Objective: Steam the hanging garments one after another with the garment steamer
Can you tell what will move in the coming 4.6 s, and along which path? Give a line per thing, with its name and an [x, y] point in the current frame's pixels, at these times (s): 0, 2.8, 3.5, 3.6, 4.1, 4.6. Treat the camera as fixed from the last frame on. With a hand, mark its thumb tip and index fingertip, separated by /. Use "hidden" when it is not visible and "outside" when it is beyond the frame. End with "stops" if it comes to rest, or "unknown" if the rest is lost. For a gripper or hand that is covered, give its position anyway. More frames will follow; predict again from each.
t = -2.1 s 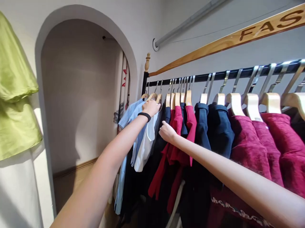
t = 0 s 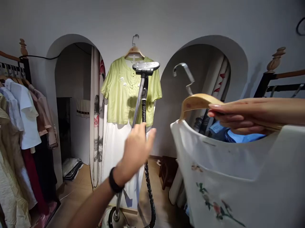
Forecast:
white embroidered sleeveless top on wooden hanger: [234, 177] [149, 135] stops
black garment steamer nozzle: [145, 72] [153, 67] [154, 67] [155, 68] [159, 71] [162, 73]
left hand: [154, 128]/[149, 123] [131, 102]/[126, 107] [131, 102]/[127, 107] [131, 103]/[127, 106] [132, 103]/[128, 106] [129, 105]/[126, 108]
right hand: [205, 106]/[213, 116] [157, 78]/[148, 85] [157, 81]/[149, 93] unknown

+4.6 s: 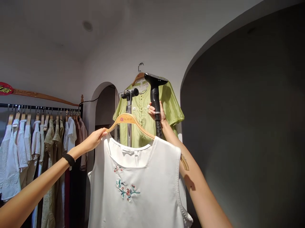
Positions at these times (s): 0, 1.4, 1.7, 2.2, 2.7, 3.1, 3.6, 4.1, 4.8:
white embroidered sleeveless top on wooden hanger: [136, 182] [130, 191] [120, 192] [131, 176] [132, 180] [128, 174] [122, 170] [120, 171] [119, 172]
black garment steamer nozzle: [155, 90] [165, 225] [107, 191] [115, 197] [117, 182] [122, 180] [115, 173] [115, 171] [116, 169]
left hand: [106, 132]/[107, 135] [74, 216]/[79, 219] [68, 226]/outside [78, 224]/[81, 227] [88, 211]/[96, 200] [94, 185]/[97, 190] [96, 187]/[100, 188] unknown
right hand: [163, 102]/[150, 108] outside outside outside [103, 214]/[116, 225] [104, 210]/[116, 222] [100, 206]/[109, 213] [101, 203]/[109, 211] [102, 200]/[110, 209]

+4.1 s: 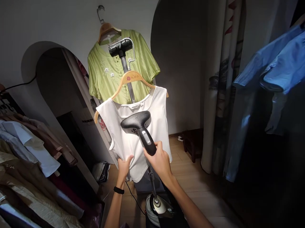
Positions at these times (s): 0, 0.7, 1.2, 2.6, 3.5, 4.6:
black garment steamer nozzle: [140, 127] [141, 126] [143, 140] [141, 126] [150, 130] [135, 133]
right hand: [146, 149]/[154, 148] [146, 147]/[154, 146] [149, 160]/[156, 159] [144, 147]/[152, 146] [151, 149]/[158, 150] [153, 141]/[155, 134]

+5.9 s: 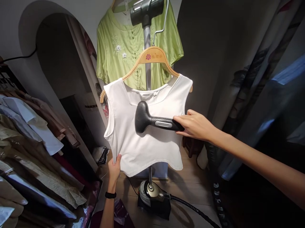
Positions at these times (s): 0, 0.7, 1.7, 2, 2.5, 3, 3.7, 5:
white embroidered sleeveless top on wooden hanger: [145, 125] [143, 123] [142, 125] [140, 122] [144, 123] [139, 116] [148, 117] [164, 124]
black garment steamer nozzle: [150, 120] [137, 125] [161, 119] [176, 119] [176, 109] [164, 131] [152, 155] [144, 132]
left hand: [121, 154]/[122, 159] [126, 155]/[122, 164] [127, 155]/[123, 164] [125, 155]/[123, 160] [127, 156]/[127, 156] [127, 150]/[123, 153] [123, 150]/[119, 150] [117, 92]/[108, 82]
right hand: [172, 131]/[175, 123] [165, 133]/[165, 127] [185, 131]/[187, 124] [196, 135]/[204, 131] [182, 132]/[193, 131] [168, 150]/[174, 149] [158, 175]/[162, 176] [147, 156]/[155, 155]

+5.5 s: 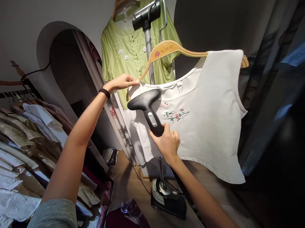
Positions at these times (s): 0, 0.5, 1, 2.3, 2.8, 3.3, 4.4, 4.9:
white embroidered sleeveless top on wooden hanger: [179, 111] [189, 105] [184, 108] [176, 111] [178, 110] [179, 110] [183, 113] [172, 110]
black garment steamer nozzle: [147, 107] [156, 125] [157, 129] [160, 118] [161, 134] [162, 145] [159, 144] [156, 148]
right hand: [150, 129]/[160, 127] [158, 143]/[165, 144] [159, 146]/[167, 146] [161, 138]/[170, 137] [163, 151]/[170, 151] [163, 161]/[169, 162] [159, 160]/[167, 162] [158, 164]/[164, 164]

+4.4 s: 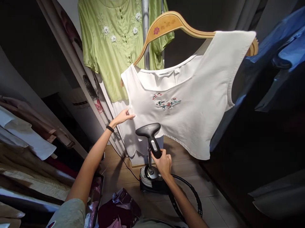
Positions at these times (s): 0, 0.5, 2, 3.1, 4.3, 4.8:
white embroidered sleeveless top on wooden hanger: [177, 103] [167, 99] [166, 102] [165, 104] [160, 102] [152, 101]
black garment steamer nozzle: [150, 136] [147, 139] [150, 127] [147, 141] [150, 126] [151, 137]
left hand: [136, 115]/[136, 112] [131, 117]/[130, 116] [129, 128]/[128, 129] [132, 143]/[133, 145] [128, 143]/[128, 145] [126, 144]/[126, 146]
right hand: [152, 151]/[159, 151] [150, 154]/[155, 154] [151, 146]/[158, 144] [151, 157]/[157, 156] [150, 143]/[157, 143] [152, 152]/[157, 149]

